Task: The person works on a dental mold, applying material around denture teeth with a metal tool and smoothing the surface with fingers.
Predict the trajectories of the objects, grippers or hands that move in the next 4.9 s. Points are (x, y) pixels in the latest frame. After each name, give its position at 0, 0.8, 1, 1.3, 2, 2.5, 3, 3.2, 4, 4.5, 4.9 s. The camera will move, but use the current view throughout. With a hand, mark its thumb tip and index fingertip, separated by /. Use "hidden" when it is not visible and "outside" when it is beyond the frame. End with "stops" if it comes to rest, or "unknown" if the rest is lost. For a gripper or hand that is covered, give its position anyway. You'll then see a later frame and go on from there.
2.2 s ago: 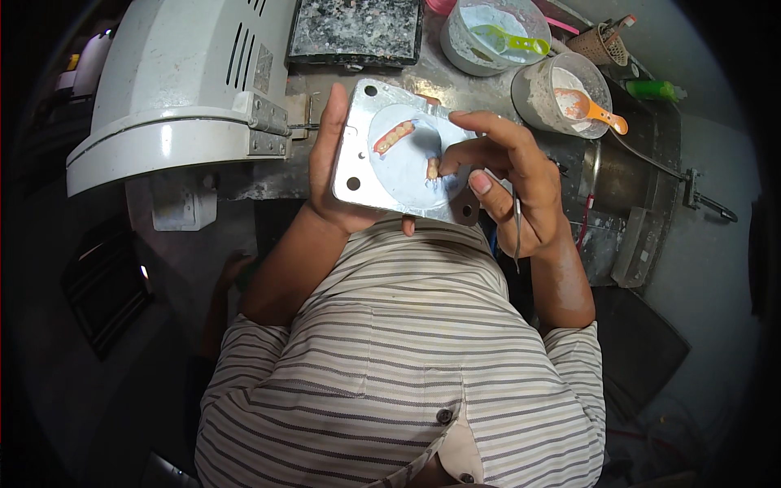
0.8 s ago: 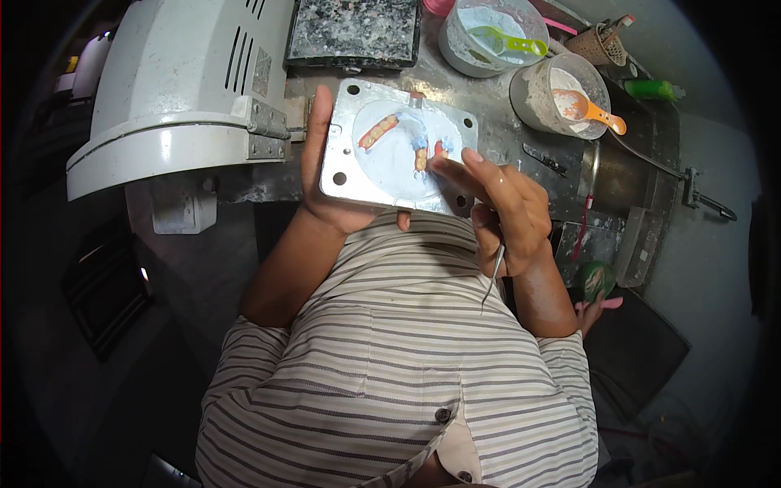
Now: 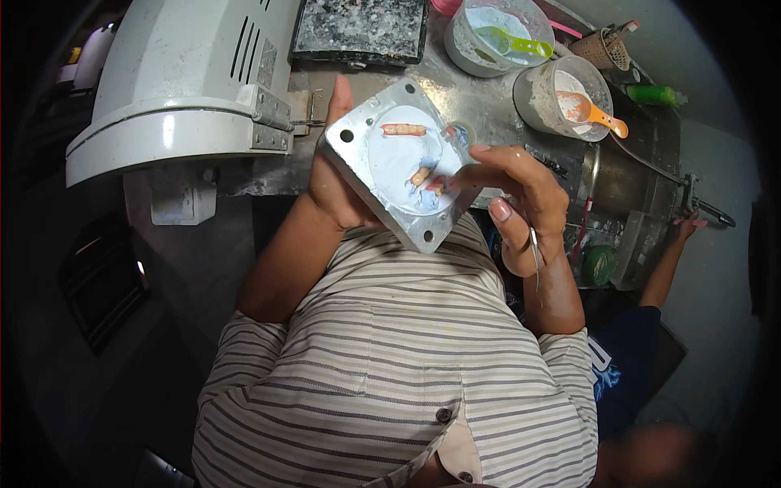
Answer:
square metal dental flask with denture mold: (408, 160) (410, 168) (409, 167) (407, 167) (406, 160) (384, 132) (383, 130) (384, 133) (380, 133) (385, 136) (385, 136)
thin metal dental spatula: (533, 239) (514, 246) (511, 248) (508, 271) (508, 268) (594, 192) (536, 196) (511, 194) (510, 196) (504, 196) (503, 197)
left hand: (332, 82)/(439, 103) (338, 84)/(442, 107) (338, 84)/(443, 105) (336, 86)/(437, 107) (328, 84)/(430, 94) (265, 105)/(372, 68) (342, 180)/(360, 56) (344, 189)/(355, 58) (326, 184)/(356, 55) (351, 195)/(353, 59) (359, 207)/(349, 62)
right hand: (495, 198)/(481, 148) (466, 206)/(445, 168) (467, 210)/(446, 174) (471, 231)/(450, 191) (477, 229)/(460, 178) (652, 198)/(570, 146) (508, 189)/(513, 169) (483, 189)/(498, 170) (484, 189)/(495, 176) (476, 183)/(487, 173) (477, 183)/(487, 173)

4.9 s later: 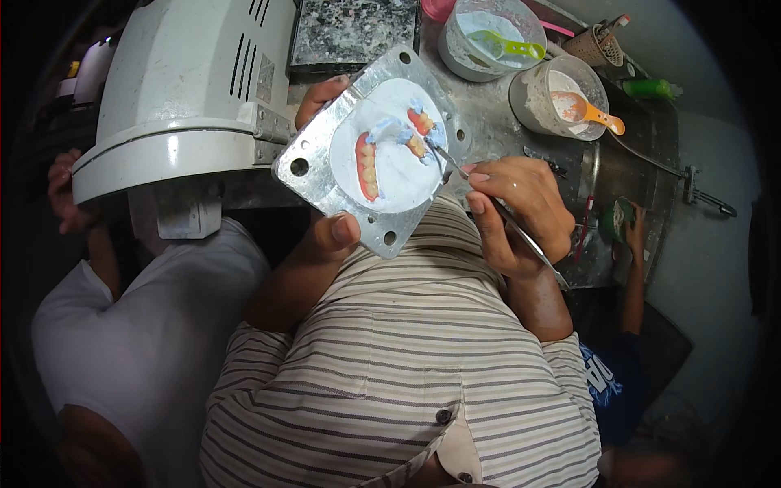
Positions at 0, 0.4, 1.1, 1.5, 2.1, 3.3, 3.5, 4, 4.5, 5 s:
square metal dental flask with denture mold: (376, 150) (392, 155) (409, 166) (406, 170) (400, 159) (397, 158) (380, 157) (386, 164) (396, 152) (401, 157)
thin metal dental spatula: (495, 203) (547, 194) (514, 202) (509, 208) (546, 231) (565, 207) (570, 187) (556, 199) (536, 225) (519, 223)
left hand: (350, 220)/(340, 78) (282, 129)/(394, 88) (324, 102)/(429, 109) (334, 96)/(441, 118) (315, 99)/(428, 106) (280, 166)/(389, 83) (258, 127)/(388, 90) (334, 112)/(434, 117) (335, 95)/(447, 111) (341, 101)/(445, 113)
right hand: (470, 190)/(478, 180) (519, 190)/(515, 137) (479, 230)/(468, 165) (487, 251)/(469, 179) (517, 255)/(499, 183) (545, 185)/(526, 112) (579, 185)/(547, 109) (580, 237)/(527, 141) (506, 234)/(500, 200) (478, 230)/(475, 204)

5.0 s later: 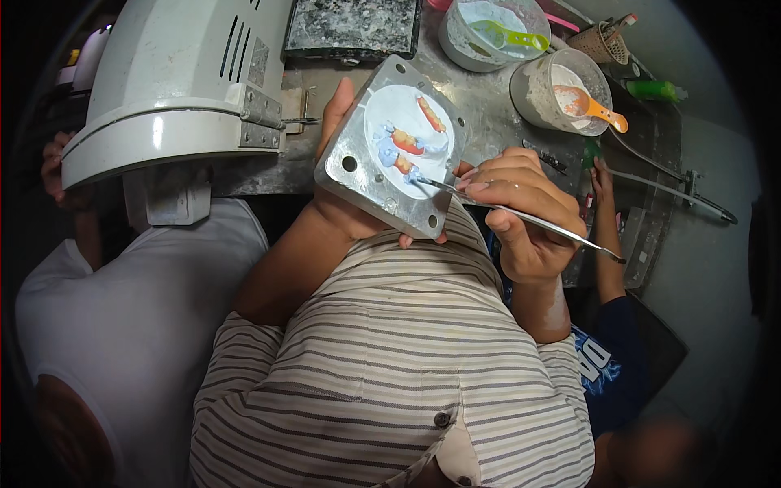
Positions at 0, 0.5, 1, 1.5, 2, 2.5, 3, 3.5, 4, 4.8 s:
square metal dental flask with denture mold: (397, 143) (399, 144) (399, 145) (393, 142) (391, 141) (394, 142) (397, 144) (401, 155) (399, 154) (409, 157)
thin metal dental spatula: (520, 215) (514, 209) (512, 200) (515, 215) (518, 216) (519, 213) (520, 210) (490, 237) (477, 237) (489, 253)
left hand: (336, 84)/(444, 98) (344, 82)/(453, 101) (340, 82)/(453, 103) (334, 83)/(443, 101) (330, 80)/(435, 96) (331, 82)/(438, 97) (337, 82)/(443, 102) (362, 93)/(456, 128) stops
right hand: (477, 220)/(474, 192) (472, 211)/(465, 188) (480, 195)/(470, 179) (469, 208)/(469, 189) (463, 205)/(466, 189) (462, 204)/(467, 188) (465, 200)/(467, 186) (436, 238)/(425, 172) (423, 231)/(420, 165) (431, 239)/(428, 179)

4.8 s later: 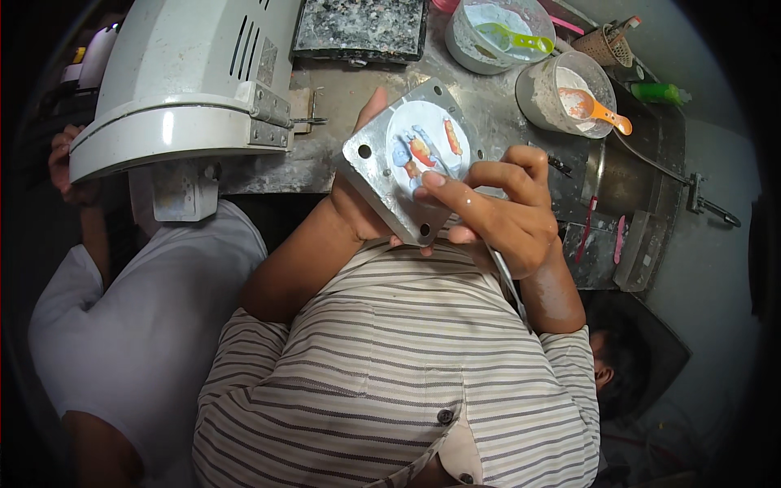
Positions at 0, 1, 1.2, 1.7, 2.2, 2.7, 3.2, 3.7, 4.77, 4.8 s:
square metal dental flask with denture mold: (415, 156) (399, 140) (395, 137) (395, 138) (392, 137) (376, 138) (375, 139) (388, 139) stops
thin metal dental spatula: (494, 250) (521, 226) (517, 233) (512, 232) (518, 218) (476, 236) (455, 240) (521, 191) (506, 196) (504, 196)
left hand: (372, 96)/(459, 127) (344, 81)/(455, 100) (330, 79)/(442, 94) (327, 83)/(436, 93) (328, 81)/(437, 97) (270, 124)/(388, 77) (262, 132)/(383, 79) (292, 106)/(422, 88) (306, 96)/(446, 109) (308, 96)/(448, 111)
right hand: (437, 236)/(434, 176) (484, 228)/(474, 201) (470, 236)/(465, 202) (460, 229)/(458, 201) (488, 217)/(477, 193) (445, 243)/(450, 198) (423, 249)/(429, 205) (530, 189)/(490, 172) (526, 201)/(478, 177) (524, 200)/(475, 177)

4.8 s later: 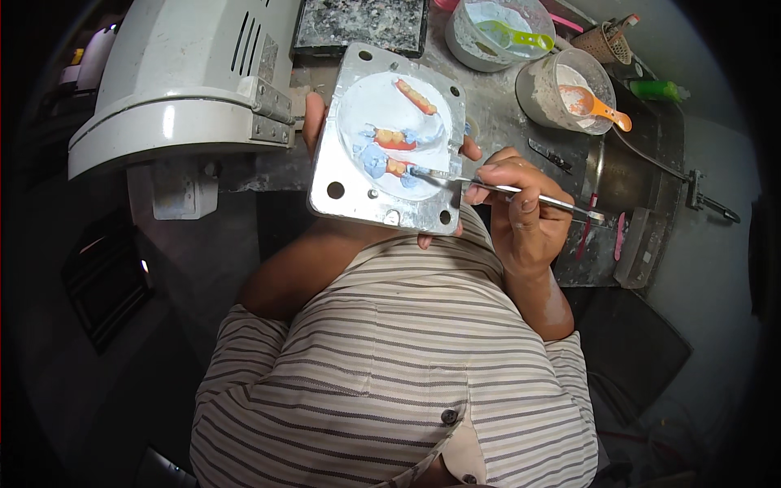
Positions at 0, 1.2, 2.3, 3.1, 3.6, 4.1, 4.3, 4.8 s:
square metal dental flask with denture mold: (389, 139) (386, 139) (353, 119) (382, 127) (393, 134) stops
thin metal dental spatula: (508, 190) (504, 186) (500, 137) (521, 164) (498, 183) (492, 179) (494, 169) (494, 157)
left hand: (310, 92)/(450, 106) (310, 92)/(450, 108) (278, 89)/(408, 75) (314, 84)/(437, 89) (330, 86)/(443, 90) stops
right hand: (528, 194)/(479, 172) (516, 185)/(472, 170) (472, 127)/(474, 124) (542, 170)/(519, 153) (485, 201)/(472, 174) (482, 199)/(466, 172) (491, 187)/(476, 165) (507, 147)/(471, 145)

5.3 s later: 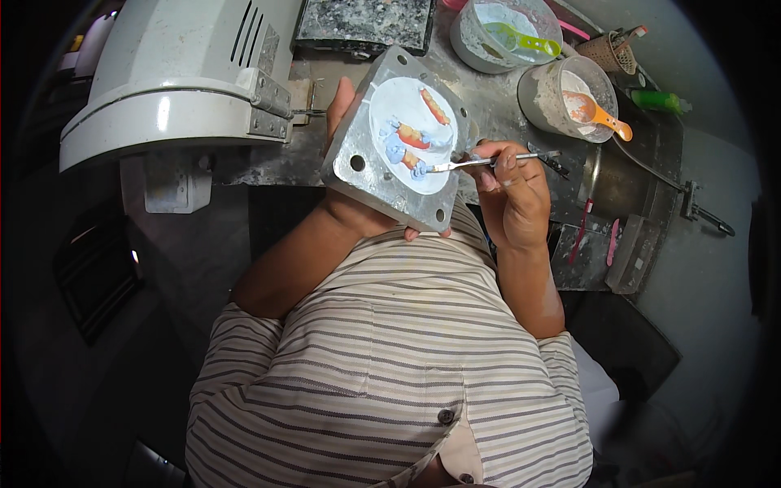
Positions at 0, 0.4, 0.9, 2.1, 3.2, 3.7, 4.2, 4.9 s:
square metal dental flask with denture mold: (398, 138) (398, 137) (400, 135) (398, 144) (345, 163) (317, 147) (357, 125) (508, 111)
thin metal dental spatula: (492, 161) (542, 161) (500, 143) (574, 150) (600, 142) (665, 204) hidden hidden
left hand: (336, 81)/(448, 94) (333, 80)/(448, 96) (325, 86)/(435, 98) (330, 77)/(449, 98) (326, 119)/(415, 95) (285, 128)/(367, 77) (344, 98)/(407, 66) (438, 135)/(517, 51)
right hand: (511, 152)/(471, 150) (531, 160)/(518, 141) (430, 181)/(484, 106) (547, 148)/(563, 116) (596, 117)/(568, 132) (680, 201)/(656, 189) (638, 246)/(634, 250) (648, 232)/(648, 228)

